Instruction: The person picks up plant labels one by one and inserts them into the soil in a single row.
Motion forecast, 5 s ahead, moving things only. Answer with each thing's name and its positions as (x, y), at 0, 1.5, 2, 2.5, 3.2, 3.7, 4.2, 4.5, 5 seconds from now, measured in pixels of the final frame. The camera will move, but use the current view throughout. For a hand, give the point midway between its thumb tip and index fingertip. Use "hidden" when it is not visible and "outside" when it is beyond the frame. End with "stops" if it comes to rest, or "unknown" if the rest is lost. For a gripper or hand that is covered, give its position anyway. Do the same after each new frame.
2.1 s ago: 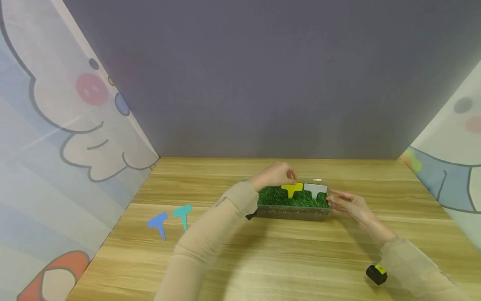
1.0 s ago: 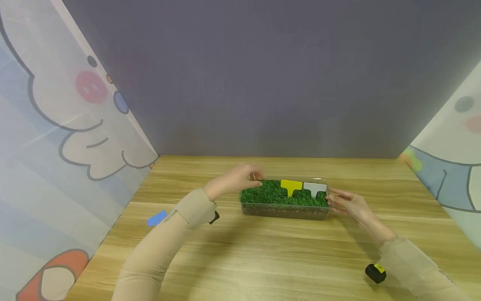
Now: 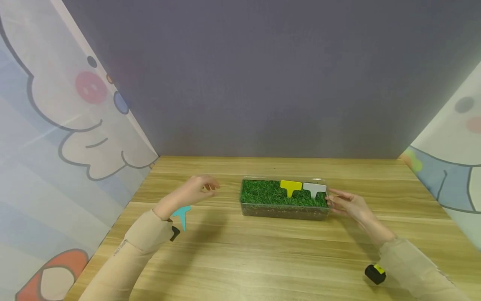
teal T-shaped plant label: (182, 213) (182, 213) (182, 213) (182, 213) (184, 211) (184, 210) (183, 210) (184, 207) (187, 203)
left hand: (216, 194) (179, 212) (179, 215) (180, 217) (180, 217) (179, 217) (179, 209) (181, 205) (184, 201)

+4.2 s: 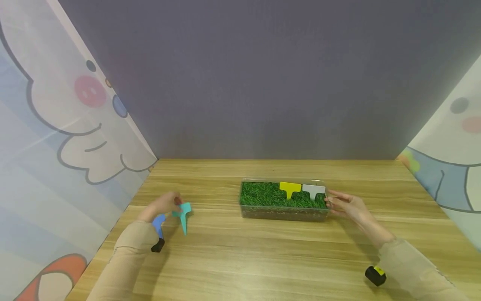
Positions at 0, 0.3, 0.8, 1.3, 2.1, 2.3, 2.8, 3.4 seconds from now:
teal T-shaped plant label: (183, 212) (184, 209) (187, 205) (200, 197) (229, 182) (237, 180) (251, 178) (263, 179)
left hand: (179, 212) (180, 208) (184, 203) (198, 194) (231, 178) (238, 177) (253, 175) (266, 177)

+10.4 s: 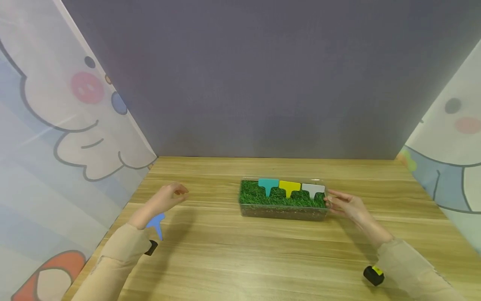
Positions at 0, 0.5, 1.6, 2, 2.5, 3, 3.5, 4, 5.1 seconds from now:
blue T-shaped plant label: (156, 223) (156, 223) (156, 223) (156, 223) (156, 223) (157, 222) (157, 221) (160, 220) (171, 206)
left hand: (183, 197) (167, 206) (152, 221) (152, 222) (152, 224) (151, 224) (151, 223) (155, 220) (170, 205)

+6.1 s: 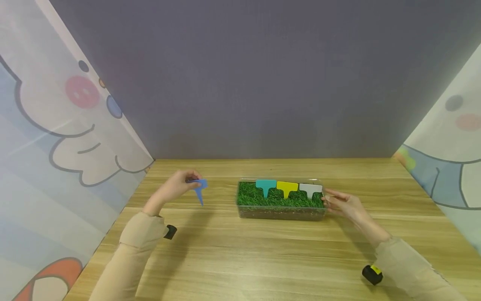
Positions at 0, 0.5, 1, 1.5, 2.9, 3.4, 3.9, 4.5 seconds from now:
blue T-shaped plant label: (198, 188) (213, 180) (229, 176) (241, 177) (246, 185) stops
left hand: (198, 185) (214, 176) (231, 173) (243, 174) (250, 184) stops

